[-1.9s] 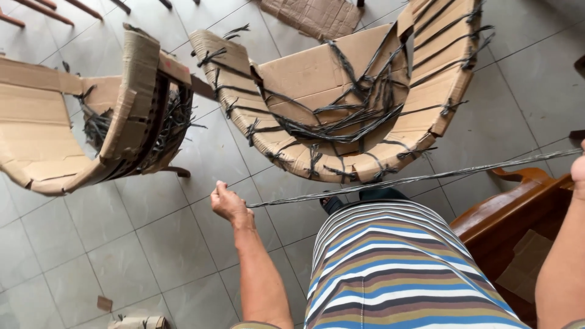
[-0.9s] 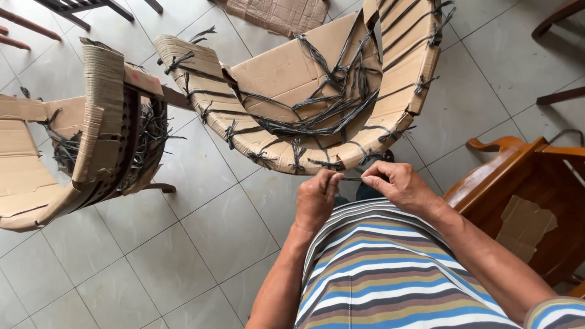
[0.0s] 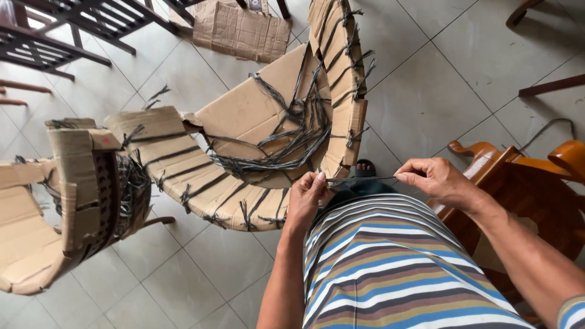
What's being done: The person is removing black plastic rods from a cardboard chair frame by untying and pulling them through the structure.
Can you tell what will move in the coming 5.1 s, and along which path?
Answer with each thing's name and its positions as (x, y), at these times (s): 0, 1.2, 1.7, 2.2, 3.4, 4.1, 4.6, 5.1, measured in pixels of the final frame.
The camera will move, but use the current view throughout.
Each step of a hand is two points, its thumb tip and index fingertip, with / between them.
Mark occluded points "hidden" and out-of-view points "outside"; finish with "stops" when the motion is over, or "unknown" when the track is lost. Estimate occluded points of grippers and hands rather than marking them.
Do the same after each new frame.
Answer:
black plastic twine strand: (361, 178) (335, 135) (337, 131) (322, 115) (352, 93) (369, 104) (375, 107) (347, 106)
left hand: (323, 172)/(326, 186) (324, 129)/(328, 132) (334, 133)/(337, 136) (308, 105)/(317, 108) (363, 98)/(365, 117) (358, 105)/(360, 114) stops
right hand: (399, 175)/(395, 179) (376, 141)/(372, 139) (375, 143)/(374, 145) (372, 137)/(372, 142) (361, 65)/(353, 70) (394, 86)/(400, 98) (412, 96)/(409, 94) (360, 116)/(355, 103)

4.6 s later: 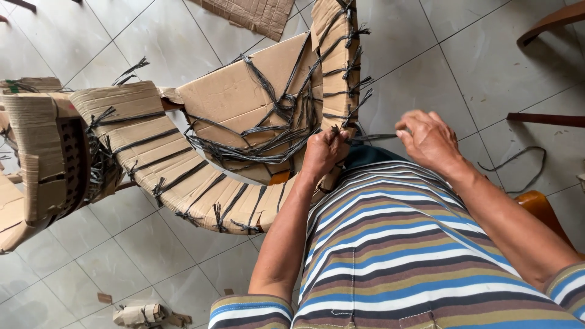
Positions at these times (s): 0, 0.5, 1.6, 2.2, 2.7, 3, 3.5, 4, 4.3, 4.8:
black plastic twine strand: (361, 138) (333, 132) (334, 128) (336, 126) (336, 135) (333, 144) (341, 141) (335, 151) (334, 151) (332, 156)
left hand: (347, 132)/(341, 144) (347, 134)/(344, 144) (341, 128)/(342, 138) (336, 124)/(337, 137) (337, 120)/(332, 115) (323, 136)/(326, 131) (344, 146)/(337, 142) (336, 155)/(338, 149) (336, 160)/(332, 146) (333, 163)/(335, 145)
right hand: (400, 135)/(398, 131) (344, 147)/(342, 131) (349, 139)/(347, 136) (343, 144)/(343, 142) (338, 147)/(337, 147) (341, 148)/(338, 151) (343, 139)/(339, 141) (344, 149)/(343, 153) (341, 144)/(339, 150) (340, 156)/(341, 158)

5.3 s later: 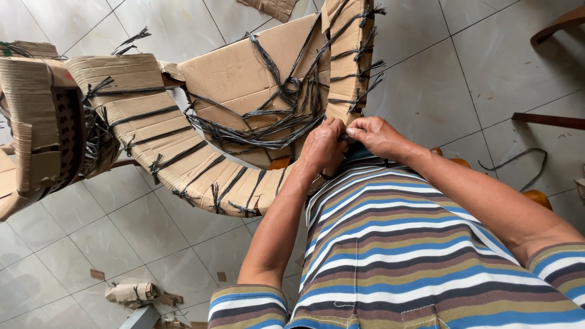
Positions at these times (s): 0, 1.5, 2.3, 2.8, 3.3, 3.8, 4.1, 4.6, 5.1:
black plastic twine strand: (344, 133) (345, 131) (342, 133) (343, 128) (343, 130) (342, 127) (345, 130) (354, 131) (371, 129)
left hand: (344, 145)/(340, 135) (348, 140)/(340, 132) (330, 151)/(326, 150) (354, 143)/(344, 132) (333, 120)/(345, 130) (352, 131)/(351, 141) (341, 132)/(341, 143) (338, 131)/(335, 144) (356, 133)/(354, 128)
right hand: (347, 130)/(346, 136) (351, 126)/(351, 130) (352, 124)/(352, 129) (351, 124)/(351, 129) (351, 125)/(351, 130) (351, 126)/(349, 131) (359, 123)/(358, 124) (382, 131)/(380, 136) (407, 127)/(406, 133)

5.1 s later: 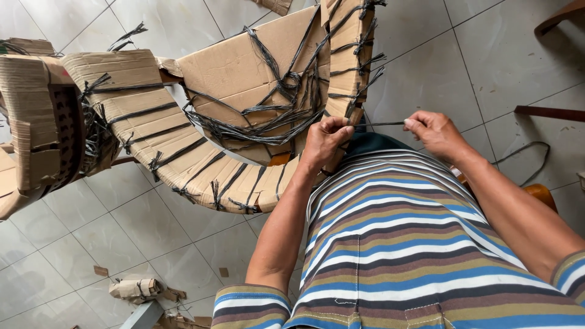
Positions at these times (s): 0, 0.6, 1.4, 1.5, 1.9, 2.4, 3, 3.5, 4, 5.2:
black plastic twine strand: (370, 124) (353, 121) (348, 110) (341, 111) (334, 108) (345, 103) (337, 114) (338, 108) (342, 118) (340, 118)
left hand: (355, 128)/(353, 123) (355, 127)/(357, 121) (355, 126)/(357, 124) (352, 123)/(354, 124) (347, 118)/(344, 113) (345, 125)/(338, 111) (347, 129)/(336, 110) (346, 128)/(336, 110) (343, 126)/(338, 110) (346, 128)/(342, 129)
right hand: (406, 122)/(405, 128) (350, 111)/(353, 121) (356, 117)/(354, 123) (355, 117)/(356, 121) (347, 123)/(347, 119) (351, 117)/(352, 117) (346, 121)/(342, 117) (348, 115)/(344, 111) (349, 121)/(347, 120) (349, 120)/(350, 119)

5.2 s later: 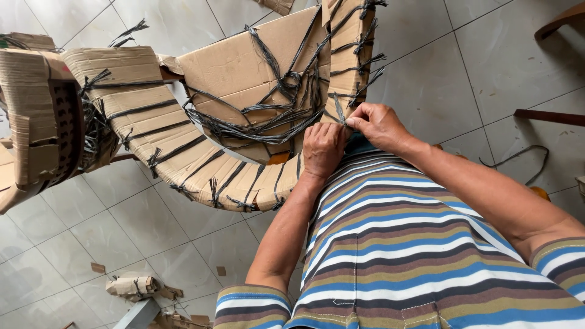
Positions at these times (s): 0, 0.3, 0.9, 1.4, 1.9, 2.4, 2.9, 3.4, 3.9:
left hand: (345, 128)/(341, 130) (339, 133)/(333, 135) (305, 167)/(301, 166) (307, 167)/(301, 165) (303, 174)/(298, 168) (210, 189)/(185, 192) (211, 187)/(197, 191) stops
right hand: (349, 120)/(349, 120) (361, 113)/(366, 117) (326, 121)/(330, 122) (318, 120)/(323, 118) (318, 124)/(324, 119) (320, 139)/(322, 133) (280, 139)/(282, 135) (288, 128)/(286, 124) (276, 125)/(280, 126)

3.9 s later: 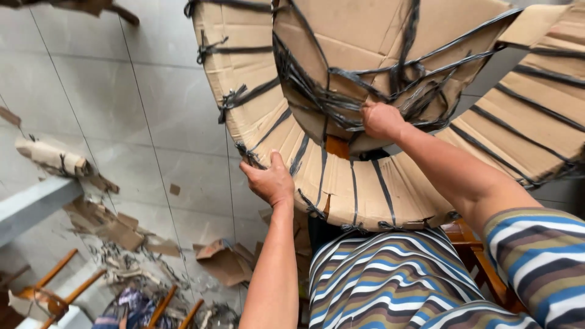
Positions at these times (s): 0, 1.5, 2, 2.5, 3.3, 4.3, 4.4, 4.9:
black plastic twine strand: (367, 104) (302, 231) (360, 238) (354, 259) (193, 235) (130, 220) (128, 206) (186, 119)
left hand: (273, 156)/(246, 157) (181, 197)/(196, 200) (189, 218)/(213, 220) (232, 255)/(252, 255) (158, 232)/(170, 243) (83, 228)/(99, 233) (78, 212)/(93, 217) (121, 99)/(123, 130)
right hand: (366, 117)/(364, 117) (382, 244)/(374, 234) (478, 236)/(478, 229) (449, 230)/(468, 206) (208, 233)/(209, 229) (158, 214)/(162, 212) (161, 204)/(164, 201) (231, 130)/(234, 131)

